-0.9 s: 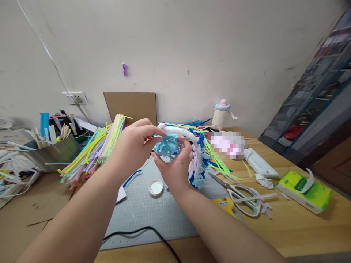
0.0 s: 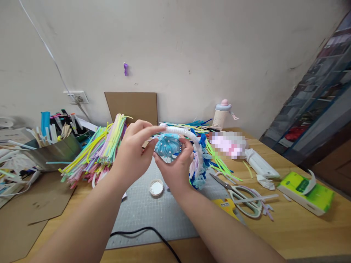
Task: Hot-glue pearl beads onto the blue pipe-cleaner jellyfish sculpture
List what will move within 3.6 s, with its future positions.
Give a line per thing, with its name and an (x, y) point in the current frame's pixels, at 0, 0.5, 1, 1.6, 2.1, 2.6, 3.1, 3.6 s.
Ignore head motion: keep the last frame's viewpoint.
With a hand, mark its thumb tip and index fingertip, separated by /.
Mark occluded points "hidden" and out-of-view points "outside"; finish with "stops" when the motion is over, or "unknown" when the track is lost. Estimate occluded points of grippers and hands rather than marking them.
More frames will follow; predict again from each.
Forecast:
left hand: (157, 139)/(164, 130) (169, 152)/(157, 129) (170, 151)/(163, 133) (170, 150)/(161, 133) (170, 151)/(159, 131) (148, 182)/(151, 181) (158, 183)/(162, 184) (158, 185)/(163, 186)
right hand: (156, 153)/(179, 138) (159, 157)/(179, 138) (175, 151)/(177, 137) (186, 171)/(181, 177) (238, 219)/(240, 223) (232, 222)/(232, 214) unknown

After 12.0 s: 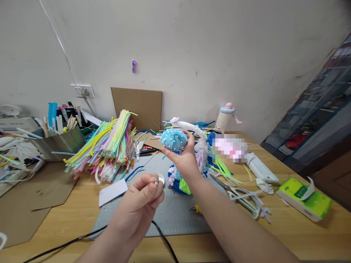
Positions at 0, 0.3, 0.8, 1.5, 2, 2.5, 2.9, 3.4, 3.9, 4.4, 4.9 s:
blue pipe-cleaner jellyfish sculpture: (185, 150) (188, 152) (192, 153) stops
small white pearl bead: (156, 183) (170, 149) (187, 138) hidden hidden hidden hidden hidden hidden hidden hidden
left hand: (156, 181)/(155, 185) (171, 150)/(167, 149) (187, 140)/(185, 141) (182, 141)/(182, 141) (179, 137)/(178, 136) (180, 142)/(182, 143) (178, 142)/(179, 142) (177, 145)/(180, 144) (181, 147)/(183, 142) (179, 151)/(182, 149) (178, 150)/(184, 147)
right hand: (162, 147)/(181, 131) (164, 148)/(186, 134) (168, 147)/(190, 132) (171, 147)/(188, 132) (169, 147)/(187, 133) (171, 146)/(186, 133) (171, 147)/(186, 133) (172, 147)/(186, 133) (176, 146)/(187, 132) stops

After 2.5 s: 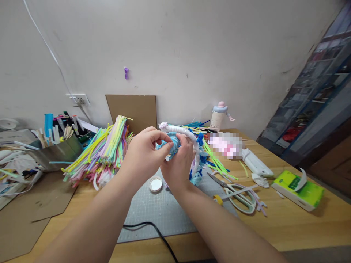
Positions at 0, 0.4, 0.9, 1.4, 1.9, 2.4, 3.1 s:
left hand: (170, 144)/(172, 145) (168, 144)/(170, 144) (167, 147)/(170, 147) (170, 149)/(173, 145) (169, 153)/(173, 150) (168, 152)/(173, 149) (166, 148)/(156, 131)

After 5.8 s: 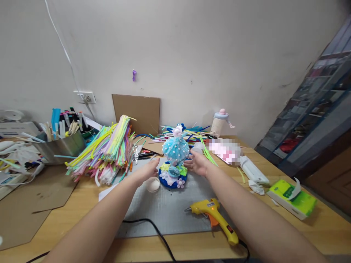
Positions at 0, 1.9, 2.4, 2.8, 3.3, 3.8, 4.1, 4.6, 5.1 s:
yellow hot glue gun: (213, 213) (67, 209) (40, 209) (43, 205) (46, 202) stops
small round dish of pearl beads: (153, 185) (153, 185) (153, 185) (153, 185) (153, 185) (150, 171) (154, 165) stops
right hand: (189, 150)/(184, 155) outside/(69, 235) outside outside (196, 204)/(189, 197) (192, 172)/(189, 169) (191, 172)/(188, 169) (189, 181)/(190, 162) (189, 176)/(184, 161)

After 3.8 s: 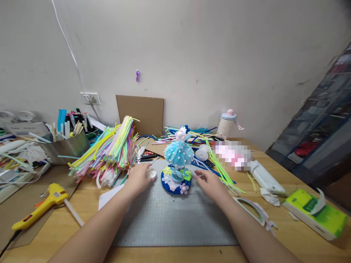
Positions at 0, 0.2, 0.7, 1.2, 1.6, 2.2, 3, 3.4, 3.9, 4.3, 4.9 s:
small round dish of pearl beads: (152, 175) (156, 168) stops
left hand: (152, 177)/(152, 165) (157, 172)/(157, 161) (161, 178)/(164, 162) (162, 184)/(165, 167) (168, 176)/(172, 172) (166, 175)/(170, 170) (156, 167)/(156, 164) (159, 170)/(161, 168) (163, 177)/(161, 169) (173, 176)/(172, 169) (172, 175)/(172, 173)
right hand: (196, 176)/(193, 173) (195, 177)/(192, 174) (194, 186)/(194, 166) (193, 181)/(188, 165) (187, 179)/(180, 174) (189, 177)/(183, 170) (202, 167)/(196, 167) (201, 168)/(194, 169) (196, 172)/(193, 169) (179, 176)/(179, 172) (174, 174)/(173, 173)

